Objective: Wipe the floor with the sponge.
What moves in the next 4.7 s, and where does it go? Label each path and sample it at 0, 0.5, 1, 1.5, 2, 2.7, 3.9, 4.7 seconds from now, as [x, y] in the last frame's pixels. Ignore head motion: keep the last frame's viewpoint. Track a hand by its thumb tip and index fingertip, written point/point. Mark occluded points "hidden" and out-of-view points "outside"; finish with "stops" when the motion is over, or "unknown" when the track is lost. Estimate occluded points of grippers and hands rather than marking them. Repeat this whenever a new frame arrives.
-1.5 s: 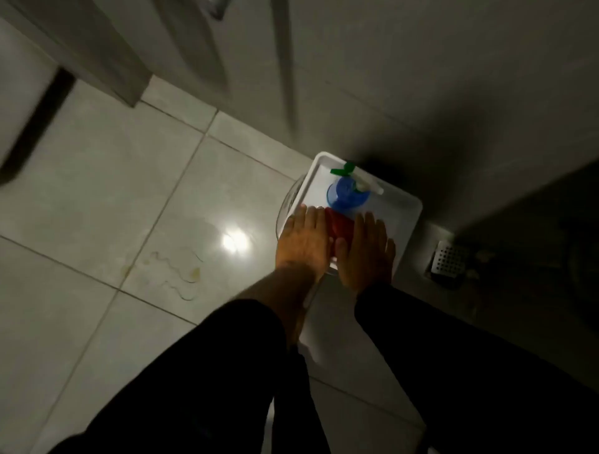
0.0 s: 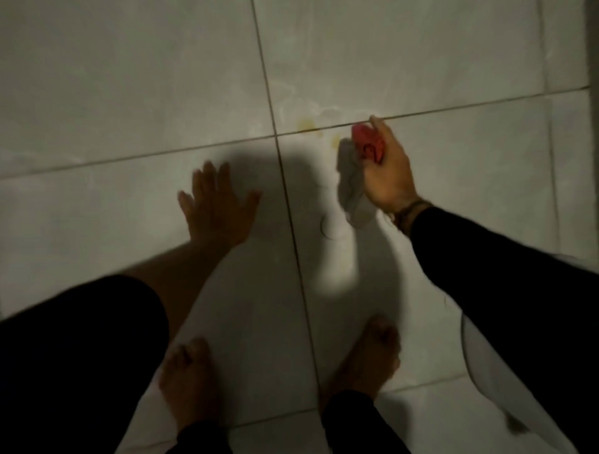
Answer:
red sponge: [368, 143] [293, 161] [319, 215] [384, 212] [364, 167] [394, 195] [374, 215] [447, 408]
left hand: [254, 193]/[222, 167] [237, 196]/[216, 163] [237, 195]/[216, 163] [236, 196]/[215, 161] [235, 196]/[223, 164] [235, 196]/[224, 164] [236, 197]/[225, 163] [398, 319]/[396, 312]
right hand: [366, 155]/[377, 121] [286, 187]/[287, 142] [314, 220]/[325, 189] [373, 223]/[401, 200] [358, 197]/[376, 157] [383, 209]/[414, 186] [364, 222]/[377, 200] [447, 381]/[438, 364]

